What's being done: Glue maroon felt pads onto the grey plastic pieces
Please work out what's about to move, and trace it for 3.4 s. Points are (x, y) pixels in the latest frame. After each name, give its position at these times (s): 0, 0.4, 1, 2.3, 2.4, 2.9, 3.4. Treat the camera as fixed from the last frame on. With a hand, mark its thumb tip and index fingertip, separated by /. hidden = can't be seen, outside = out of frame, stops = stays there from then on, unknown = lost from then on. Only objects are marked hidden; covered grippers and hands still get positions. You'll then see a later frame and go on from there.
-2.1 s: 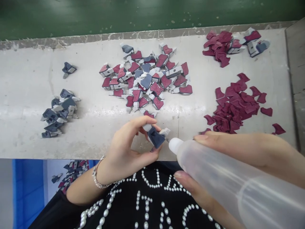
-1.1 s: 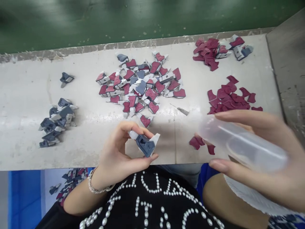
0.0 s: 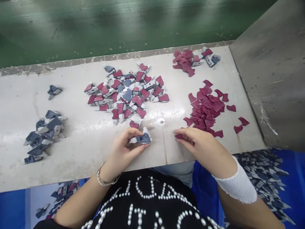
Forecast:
grey plastic piece: (142, 138) (146, 142) (144, 153) (143, 159) (143, 161) (148, 159) (142, 168)
maroon felt pad: (180, 136) (150, 151) (147, 156) hidden hidden (149, 163) hidden
left hand: (148, 144)/(143, 136) (151, 148)/(145, 142) (152, 161)/(145, 154) (152, 164)/(143, 159) (153, 166)/(140, 166) (153, 165)/(151, 157) (150, 171)/(146, 170)
right hand: (180, 137)/(174, 135) (154, 149)/(154, 150) (150, 156)/(153, 146) (162, 162)/(141, 151) (166, 163)/(140, 154) (156, 164)/(144, 154) (148, 168)/(143, 173)

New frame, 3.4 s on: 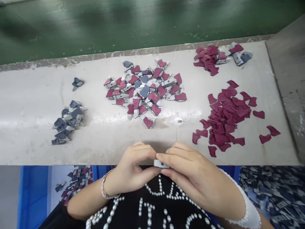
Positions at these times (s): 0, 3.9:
grey plastic piece: (161, 163) (110, 84)
left hand: (163, 168)/(159, 166) (165, 163)/(159, 142)

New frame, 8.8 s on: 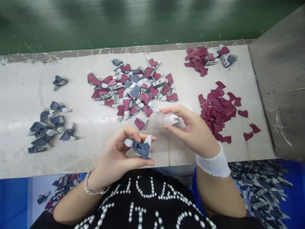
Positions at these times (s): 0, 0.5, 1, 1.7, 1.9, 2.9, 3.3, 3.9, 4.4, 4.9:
grey plastic piece: (141, 148) (147, 144) (146, 146) (150, 143) (151, 143) (153, 151) (154, 155) (152, 153) (154, 160) (157, 161)
maroon felt pad: (186, 139) (188, 138) (186, 142) (162, 154) (157, 153) (156, 155) (155, 159) (153, 158) (155, 167) (157, 167)
left hand: (152, 163)/(140, 143) (152, 153)/(145, 142) (153, 158)/(145, 144) (155, 150)/(149, 142) (153, 150)/(150, 142) (158, 163)/(153, 153) (158, 168)/(155, 157) (157, 166)/(154, 155) (157, 175)/(156, 163) (156, 172)/(158, 164)
right hand: (164, 125)/(164, 110) (190, 140)/(185, 134) (186, 142)/(181, 141) (165, 155)/(165, 155) (161, 151)/(160, 151) (160, 149)/(158, 144) (160, 154)/(159, 155) (157, 149)/(157, 158) (160, 161)/(163, 172) (163, 162)/(154, 161)

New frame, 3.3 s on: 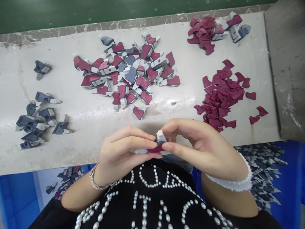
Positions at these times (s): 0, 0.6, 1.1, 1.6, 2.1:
grey plastic piece: (155, 144) (153, 142) (156, 149) (159, 150) (155, 149)
maroon felt pad: (156, 148) (154, 147) (157, 156) (159, 156) hidden
left hand: (160, 157)/(157, 146) (159, 155)/(155, 144) (159, 164)/(158, 152) (158, 161)/(160, 153) (158, 152)/(159, 146)
right hand: (162, 142)/(160, 144) (159, 137)/(159, 147) (162, 150)/(166, 161) (166, 151)/(156, 150) (170, 154)/(156, 154)

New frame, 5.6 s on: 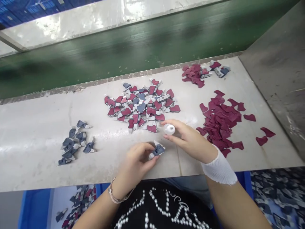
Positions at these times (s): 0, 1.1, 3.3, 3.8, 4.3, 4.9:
translucent glue bottle: (168, 129) (195, 147) hidden hidden (185, 175) (184, 172)
grey plastic piece: (158, 150) (153, 150) (151, 148) (152, 148) (151, 148) (154, 149)
left hand: (157, 156)/(156, 151) (166, 163)/(155, 147) (162, 163)/(154, 143) (163, 162)/(154, 144) (163, 158)/(152, 142) (162, 161)/(154, 144)
right hand: (165, 133)/(162, 123) (181, 163)/(183, 153) unknown

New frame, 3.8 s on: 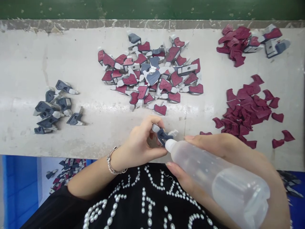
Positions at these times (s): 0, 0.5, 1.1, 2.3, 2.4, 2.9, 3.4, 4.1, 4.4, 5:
translucent glue bottle: hidden (228, 191) (222, 184) hidden hidden hidden hidden (187, 118) (193, 116) (193, 116)
grey plastic piece: (163, 136) (163, 135) (165, 136) (164, 136) (164, 136) (165, 137) (160, 140) (169, 138) (170, 140) (173, 142)
maroon felt pad: (205, 134) (205, 134) (205, 134) (205, 134) (205, 134) (205, 134) (205, 134) (207, 135) (207, 135) (198, 164)
left hand: (170, 152)/(163, 130) (170, 147)/(160, 127) (168, 149)/(163, 129) (166, 146)/(163, 129) (167, 144)/(163, 130) (169, 146)/(165, 131) (173, 155)/(159, 133) (171, 148)/(168, 135) (173, 149)/(171, 139) (176, 152)/(171, 141)

